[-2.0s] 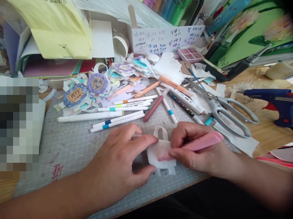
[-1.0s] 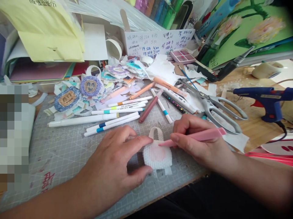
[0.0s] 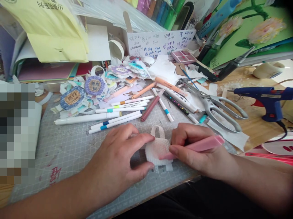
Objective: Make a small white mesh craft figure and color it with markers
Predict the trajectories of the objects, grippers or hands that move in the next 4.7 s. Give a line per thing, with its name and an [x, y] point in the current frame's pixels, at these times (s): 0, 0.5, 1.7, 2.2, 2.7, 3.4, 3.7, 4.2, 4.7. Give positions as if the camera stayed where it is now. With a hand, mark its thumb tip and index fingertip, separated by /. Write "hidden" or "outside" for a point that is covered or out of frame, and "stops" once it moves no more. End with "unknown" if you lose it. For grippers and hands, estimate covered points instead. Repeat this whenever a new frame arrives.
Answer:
pink marker: [194, 147] [189, 146] [191, 138] [194, 135] [194, 133] [198, 136] [196, 139] [189, 143] [187, 147]
right hand: [171, 149]/[186, 154] [164, 149]/[178, 151] [169, 135]/[181, 141] [172, 131]/[185, 139] [172, 131]/[185, 138] [175, 132]/[187, 141] [172, 134]/[186, 143] [167, 139]/[180, 146] [165, 145]/[179, 151]

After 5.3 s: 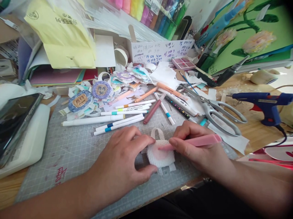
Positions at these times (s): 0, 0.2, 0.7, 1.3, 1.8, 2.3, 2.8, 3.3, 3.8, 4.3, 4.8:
pink marker: [191, 143] [190, 144] [192, 141] [194, 144] [205, 151] [205, 154] [204, 153] [196, 150] [191, 167] [200, 164] [206, 156]
right hand: [169, 143]/[184, 149] [169, 145]/[182, 150] [171, 140]/[184, 146] [172, 140]/[186, 147] [179, 148]/[189, 151] [177, 151]/[188, 159] [177, 149]/[188, 156] [173, 147]/[180, 152] [170, 162]/[175, 167] [174, 160]/[185, 166] [179, 154]/[189, 161]

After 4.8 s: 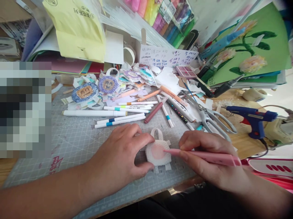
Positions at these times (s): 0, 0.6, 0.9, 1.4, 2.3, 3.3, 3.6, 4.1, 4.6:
pink marker: [202, 156] [191, 165] [190, 165] [195, 150] [195, 165] [195, 162] [195, 164] [190, 162] [194, 156]
right hand: [178, 153]/[187, 161] [169, 159]/[175, 167] [168, 160]/[176, 167] [175, 147]/[183, 154] [171, 159]/[181, 169] [172, 157]/[182, 166] [171, 156]/[180, 165] [169, 154]/[177, 163] [171, 150]/[179, 159]

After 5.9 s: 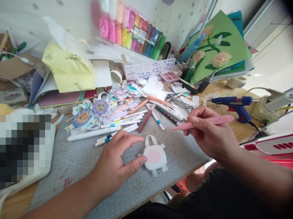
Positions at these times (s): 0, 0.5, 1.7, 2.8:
white mesh craft figure: [155, 157] [154, 156] [140, 143] [132, 147]
pink marker: [204, 123] [186, 147] [175, 140] [175, 140]
gray-handled scissors: [192, 108] [192, 108] [193, 108] [179, 151]
left hand: [145, 156]/[146, 142] [146, 167]/[149, 146] [137, 154]/[134, 132] [133, 167]/[124, 135]
right hand: [188, 119]/[192, 122] [186, 148]/[174, 141] [201, 114]/[199, 103] [189, 163]/[176, 136]

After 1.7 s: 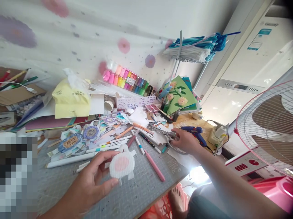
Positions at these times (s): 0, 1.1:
white mesh craft figure: [122, 165] [115, 165]
gray-handled scissors: [168, 134] [154, 173]
left hand: [118, 174]/[118, 155] [114, 181]/[111, 156]
right hand: [173, 140]/[172, 131] [161, 183]/[151, 158]

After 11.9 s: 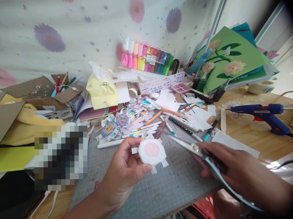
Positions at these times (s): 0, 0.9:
white mesh craft figure: [152, 151] [162, 159]
gray-handled scissors: [201, 153] [223, 127]
left hand: [154, 164]/[145, 144] [163, 172]/[155, 148]
right hand: [205, 164]/[197, 145] [231, 134]/[229, 123]

